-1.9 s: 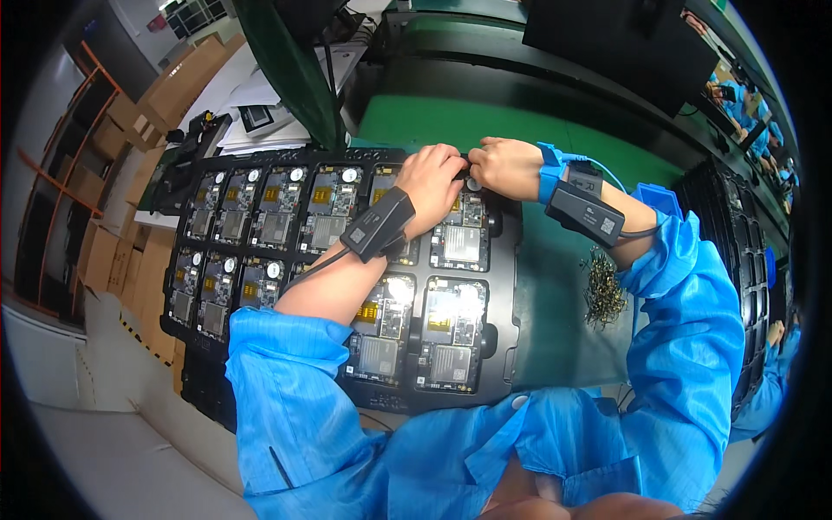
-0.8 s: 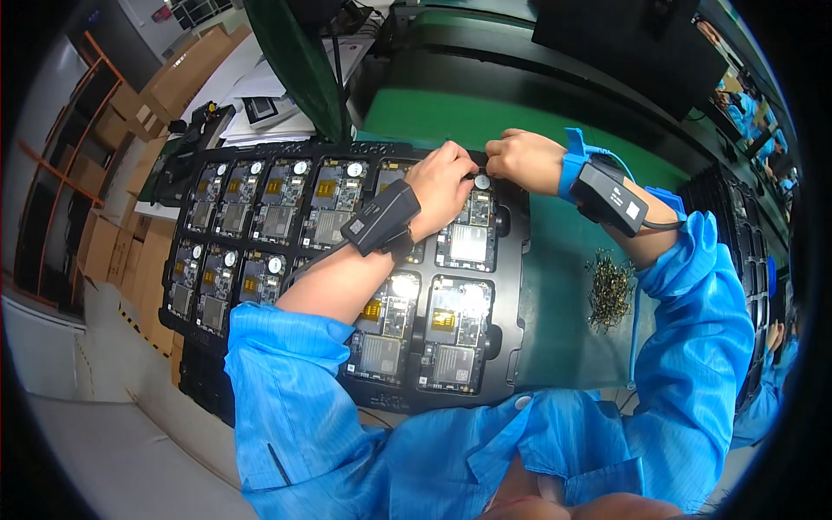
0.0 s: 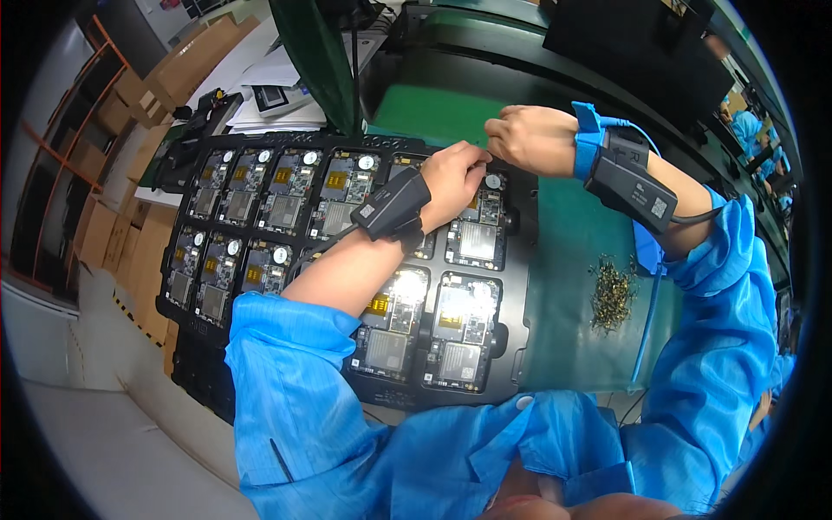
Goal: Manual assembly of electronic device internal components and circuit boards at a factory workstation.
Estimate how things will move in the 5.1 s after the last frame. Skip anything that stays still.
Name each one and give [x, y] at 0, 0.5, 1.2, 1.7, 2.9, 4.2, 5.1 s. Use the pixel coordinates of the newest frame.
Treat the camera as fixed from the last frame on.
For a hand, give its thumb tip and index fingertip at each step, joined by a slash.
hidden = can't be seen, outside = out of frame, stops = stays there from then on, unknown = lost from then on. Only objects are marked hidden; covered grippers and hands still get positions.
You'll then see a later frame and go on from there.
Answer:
left hand: [481, 170]/[485, 158] [394, 173]/[394, 155] unknown
right hand: [515, 153]/[511, 148] [467, 133]/[466, 125] [455, 165]/[455, 159] [451, 161]/[449, 156] [360, 138]/[352, 131] [389, 149]/[382, 147] [320, 162]/[312, 154]

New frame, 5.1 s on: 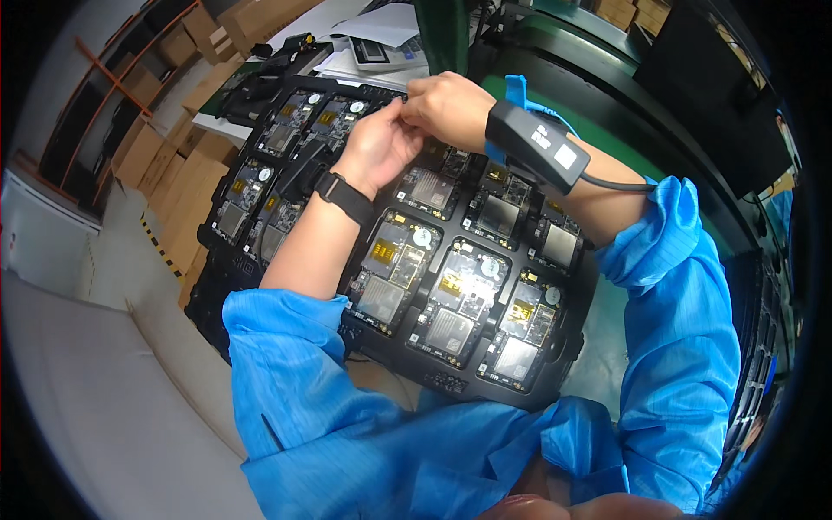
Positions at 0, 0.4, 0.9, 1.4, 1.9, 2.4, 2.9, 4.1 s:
left hand: [394, 96]/[418, 99] [404, 118]/[399, 128] [397, 136]/[393, 135] [403, 133]/[395, 131] [397, 98]/[420, 107] [331, 84]/[339, 93] [346, 103]/[337, 105] [354, 102]/[351, 105]
right hand: [420, 127]/[412, 117] [427, 104]/[423, 101] [421, 118]/[422, 116] [425, 113]/[418, 108] [411, 110]/[408, 105] [476, 173]/[475, 167] [653, 333]/[656, 314] [631, 356]/[637, 349]

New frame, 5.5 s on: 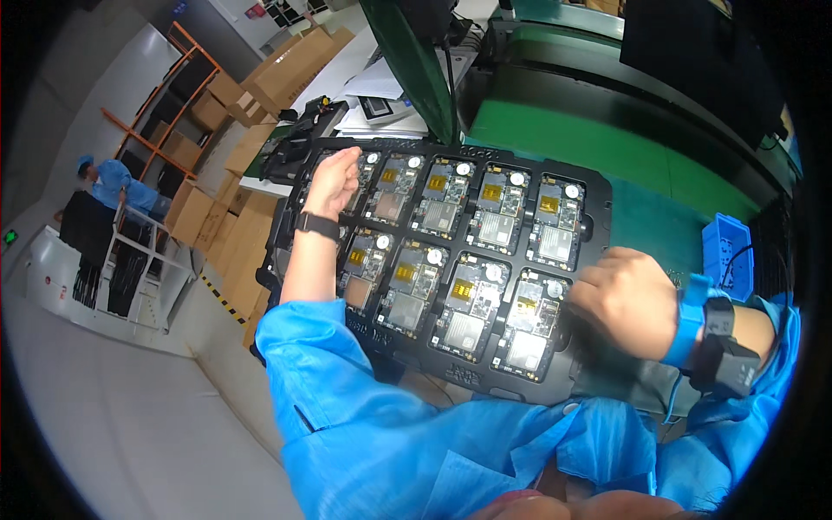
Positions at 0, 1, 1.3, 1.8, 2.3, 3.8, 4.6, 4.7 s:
left hand: [357, 151]/[360, 154] [412, 237]/[435, 248] [384, 224]/[391, 233] [345, 147]/[341, 150] [316, 161]/[315, 161] [303, 140]/[300, 147] [303, 154]/[296, 161] [316, 167]/[307, 178]
right hand: [591, 314]/[590, 303] [447, 303]/[417, 266] [486, 305]/[454, 278] [527, 348]/[519, 341] [495, 358]/[499, 348] unknown

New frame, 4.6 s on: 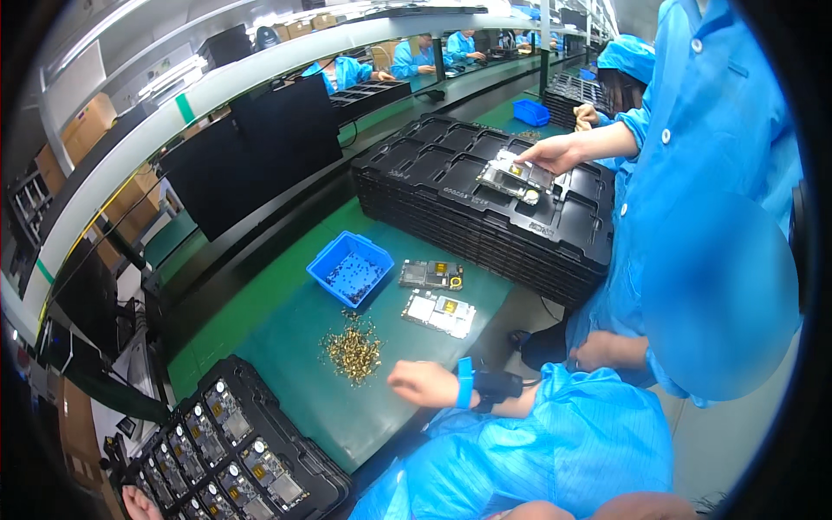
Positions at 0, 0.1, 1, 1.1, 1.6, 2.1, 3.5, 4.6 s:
left hand: [125, 485]/[126, 492] [132, 488]/[134, 497] [205, 489]/[211, 504] [206, 493]/[211, 507] outside outside outside [316, 263]/[323, 266]
right hand: [397, 390]/[392, 384] [387, 397]/[383, 391] [388, 404]/[385, 400] [388, 403]/[386, 401] [389, 396]/[388, 394] [388, 383]/[387, 384] [385, 390]/[383, 387] [383, 411]/[379, 409]

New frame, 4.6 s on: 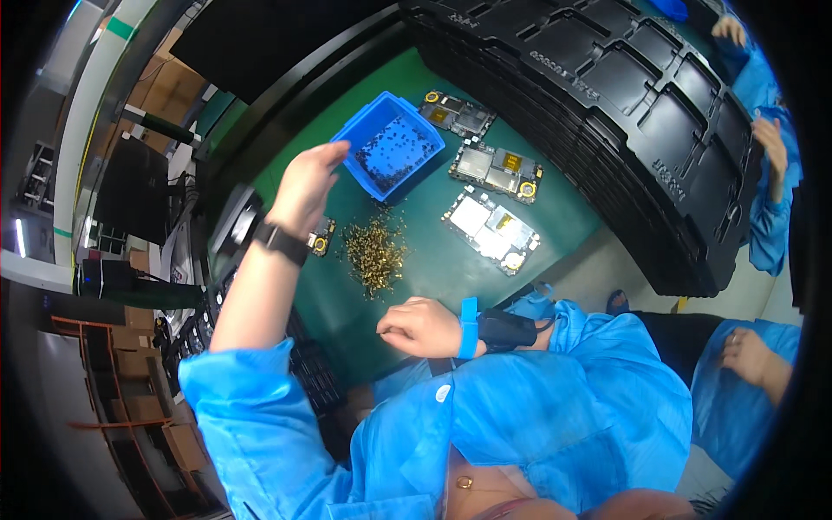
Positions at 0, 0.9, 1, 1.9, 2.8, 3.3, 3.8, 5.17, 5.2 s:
circuit board with silver shield and yellow ring: [490, 230] [486, 240] [483, 239] [424, 276] [402, 280] [404, 277] [409, 276] [397, 280] [396, 280]
left hand: [335, 142]/[351, 141] [428, 327]/[436, 306] [436, 313]/[443, 293] [411, 298]/[396, 296] [384, 297]/[373, 300] [385, 299]/[371, 302] [389, 310]/[374, 304] [405, 312]/[376, 290] [406, 313]/[375, 290]
right hand: [389, 337]/[387, 333] [516, 258]/[524, 215] [512, 261]/[517, 224] [472, 279]/[472, 274] [462, 273]/[442, 271] [460, 270]/[444, 267] [466, 267]/[449, 262] [461, 294]/[446, 280] [460, 295]/[445, 280]

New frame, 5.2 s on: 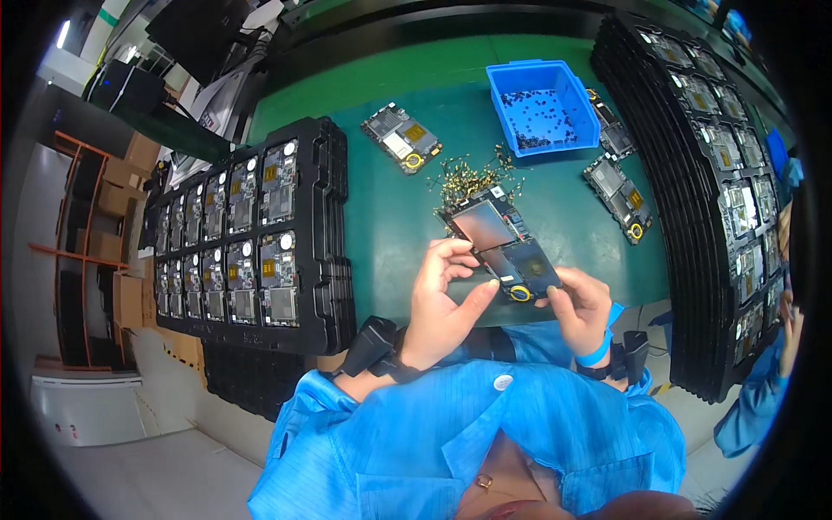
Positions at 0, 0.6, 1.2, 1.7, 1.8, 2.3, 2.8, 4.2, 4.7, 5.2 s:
circuit board with silver shield and yellow ring: [501, 246] [458, 277] [457, 276] [452, 275] [451, 274] [479, 273] [509, 292] [499, 298] [503, 289] [512, 287]
left hand: [493, 285]/[471, 245] [433, 275]/[479, 244] [414, 261]/[485, 248] [400, 250]/[475, 241] [401, 242]/[474, 239] [417, 247]/[497, 251] [477, 286]/[472, 253] [488, 300]/[497, 286] [495, 303]/[491, 290] [497, 309]/[496, 296]
right hand: [547, 293]/[544, 272] [503, 330]/[506, 307] [517, 312]/[522, 287] [495, 330]/[491, 298] [497, 327]/[486, 304] [522, 296]/[521, 279] [542, 274]/[533, 268] [544, 285]/[528, 259] [559, 265]/[557, 241] [552, 273]/[557, 257]

